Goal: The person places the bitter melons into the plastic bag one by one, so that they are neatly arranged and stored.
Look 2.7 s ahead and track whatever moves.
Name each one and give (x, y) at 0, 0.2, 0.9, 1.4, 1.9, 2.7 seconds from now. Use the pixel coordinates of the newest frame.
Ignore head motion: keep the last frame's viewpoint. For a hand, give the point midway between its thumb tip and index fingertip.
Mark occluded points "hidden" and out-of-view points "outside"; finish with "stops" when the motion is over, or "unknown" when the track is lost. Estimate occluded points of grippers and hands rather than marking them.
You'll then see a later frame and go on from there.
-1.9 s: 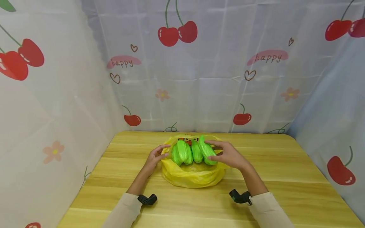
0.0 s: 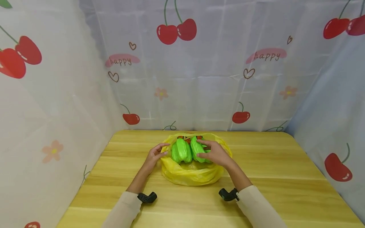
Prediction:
right hand: (198, 147) (197, 147) (193, 144) stops

